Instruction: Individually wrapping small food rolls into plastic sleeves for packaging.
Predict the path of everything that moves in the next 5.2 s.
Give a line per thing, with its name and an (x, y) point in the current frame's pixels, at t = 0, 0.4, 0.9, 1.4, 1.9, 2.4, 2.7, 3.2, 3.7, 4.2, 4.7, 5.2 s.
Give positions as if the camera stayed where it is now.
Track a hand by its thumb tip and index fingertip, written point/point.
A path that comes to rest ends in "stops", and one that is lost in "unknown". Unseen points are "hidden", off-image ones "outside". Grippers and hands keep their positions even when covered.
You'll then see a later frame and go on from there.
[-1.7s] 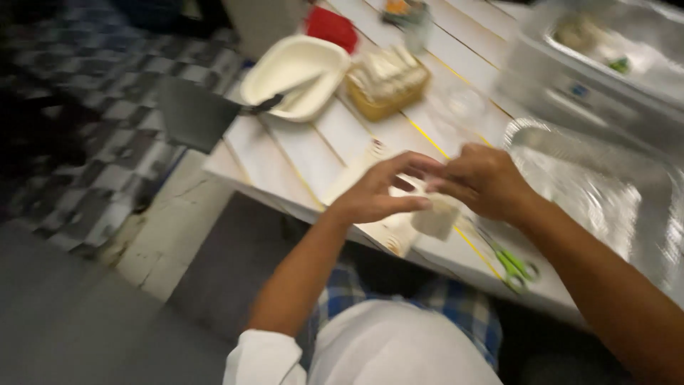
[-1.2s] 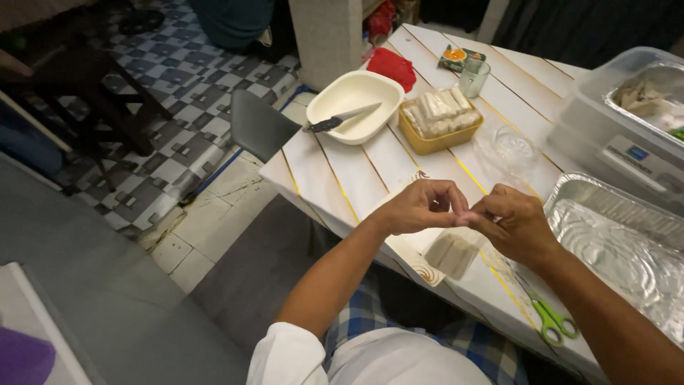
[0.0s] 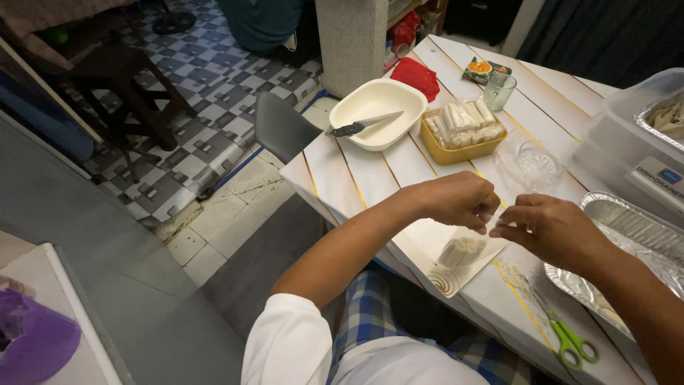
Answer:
clear plastic sleeve filled with food rolls: (462, 249) (480, 241) (482, 234) (494, 239) (488, 255) (480, 270) (479, 277) (487, 285) (487, 286) (488, 282) (496, 289) (490, 303)
left hand: (481, 232)/(474, 220) (493, 219)/(488, 210) (495, 206)/(492, 198) (501, 220)/(498, 213) (518, 241)/(529, 207) (474, 304)/(473, 274) (474, 299)/(477, 281) (481, 303)/(489, 276) (483, 306)/(490, 280) (485, 310)/(490, 298) (490, 311)/(461, 301) (480, 303)/(503, 297)
right hand: (495, 236)/(500, 230) (507, 222)/(521, 224) (500, 216)/(523, 214) (510, 225)/(525, 214) (498, 231)/(511, 232) (502, 243)/(516, 247) (509, 266)/(522, 273) (514, 279)/(526, 285) (515, 276)/(527, 282) (513, 265)/(526, 268) (503, 251)/(530, 266) (545, 218)/(568, 236)

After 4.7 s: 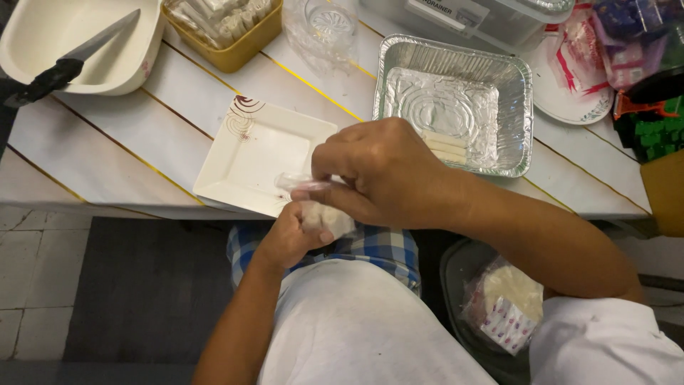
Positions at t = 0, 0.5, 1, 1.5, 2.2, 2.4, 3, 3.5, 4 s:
clear plastic sleeve filled with food rolls: (325, 217) (328, 230) (337, 234) (326, 231) (327, 231) (327, 222) (332, 203) (320, 191) (314, 182)
left hand: (336, 230)/(308, 233) (321, 233)/(344, 203) (342, 245)/(353, 205) (332, 242)/(343, 207) (322, 237)/(333, 217) (319, 234)/(329, 189) (311, 197)/(315, 160) (305, 158)/(298, 152) (298, 142)/(290, 90)
right hand: (297, 191)/(335, 189) (333, 110)/(363, 120) (340, 131)/(353, 138) (354, 171)/(340, 143) (340, 204)/(348, 203) (338, 193)/(350, 194) (332, 183)/(330, 179) (329, 172)/(330, 150) (300, 146)/(315, 140)

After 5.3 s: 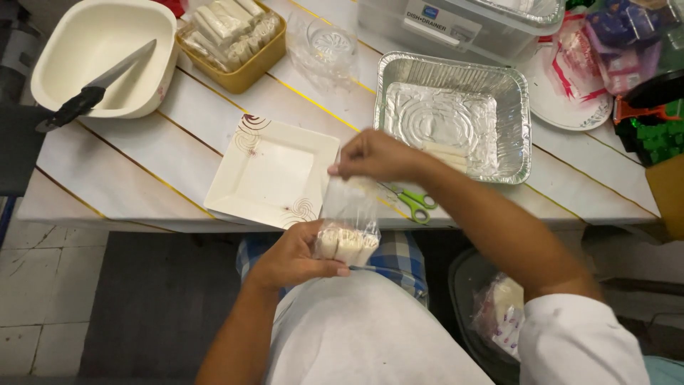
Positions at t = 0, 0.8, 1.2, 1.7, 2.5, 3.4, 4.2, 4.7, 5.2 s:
clear plastic sleeve filled with food rolls: (346, 242) (343, 234) (348, 234) (339, 232) (316, 243) (284, 214) (271, 203) (244, 157) (244, 150)
left hand: (347, 273)/(352, 246) (356, 258)/(350, 231) (359, 266)/(351, 244) (345, 253)/(314, 218) (323, 262)/(312, 228) (253, 222)/(254, 223) (264, 207)/(240, 192) (236, 158)/(225, 130) (236, 144)/(222, 120)
right hand: (335, 175)/(341, 181) (358, 199)/(351, 193) (351, 257)/(340, 214) (340, 241)/(341, 223) (316, 215)/(312, 224) (295, 210)/(293, 203) (277, 230)/(284, 199) (292, 229)/(294, 185) (316, 227)/(318, 188)

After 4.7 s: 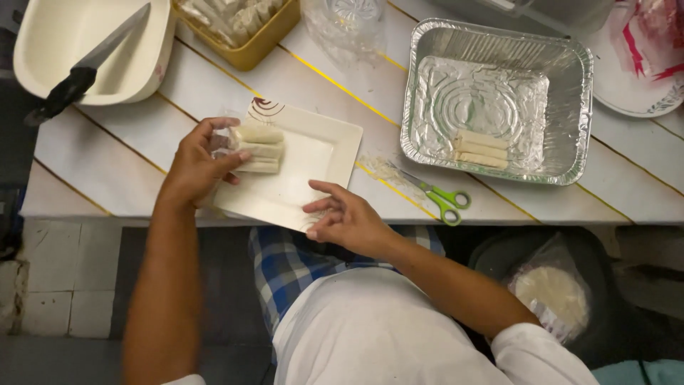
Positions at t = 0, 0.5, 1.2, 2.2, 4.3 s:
clear plastic sleeve filled with food rolls: (256, 149) (256, 138) (263, 132) (253, 127) (253, 127)
left hand: (248, 155)/(234, 121) (247, 137)/(230, 108) (294, 155)/(241, 102) (285, 143)/(231, 100) unknown
right hand: (311, 237)/(313, 185) (337, 233)/(339, 187) (337, 233)/(337, 189) (339, 231)/(335, 194) outside

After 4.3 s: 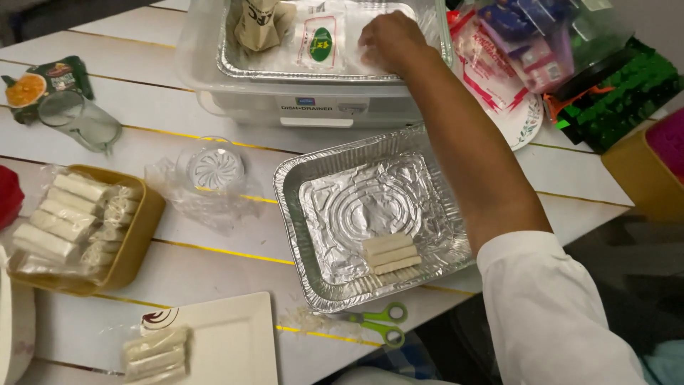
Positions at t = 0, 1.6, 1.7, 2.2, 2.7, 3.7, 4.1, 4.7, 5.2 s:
empty clear plastic sleeve: hidden (356, 300) (331, 346) outside outside outside outside outside outside
right hand: (375, 52)/(364, 53) (334, 221)/(340, 239) (306, 275)/(317, 288) (291, 354)/(298, 367) outside outside/(248, 383) outside/(251, 378) outside/(255, 367) (286, 383)/outside

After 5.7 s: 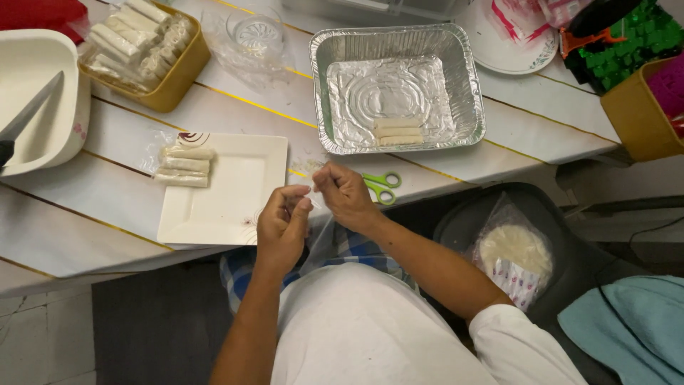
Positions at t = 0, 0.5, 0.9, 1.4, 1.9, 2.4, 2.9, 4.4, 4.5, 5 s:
empty clear plastic sleeve: (316, 230) (318, 234) (321, 237) (324, 239) (322, 247) (321, 242) (326, 237) (334, 239) (332, 239) (324, 235)
left hand: (304, 199)/(306, 193) (299, 198)/(308, 225) (302, 202)/(308, 225) (300, 204)/(307, 219) (294, 205)/(307, 240) (301, 204)/(308, 222) (309, 207)/(314, 231) (317, 212)/(318, 213) (312, 208)/(316, 214) (300, 205)/(305, 234)
right hand: (318, 172)/(314, 188) (315, 197)/(309, 197) (316, 197)/(316, 209) (315, 199)/(315, 212) (312, 207)/(310, 214) (311, 209)/(308, 206) (322, 192)/(327, 212) (327, 194)/(333, 212) (322, 201)/(323, 214) (322, 206)/(322, 216)

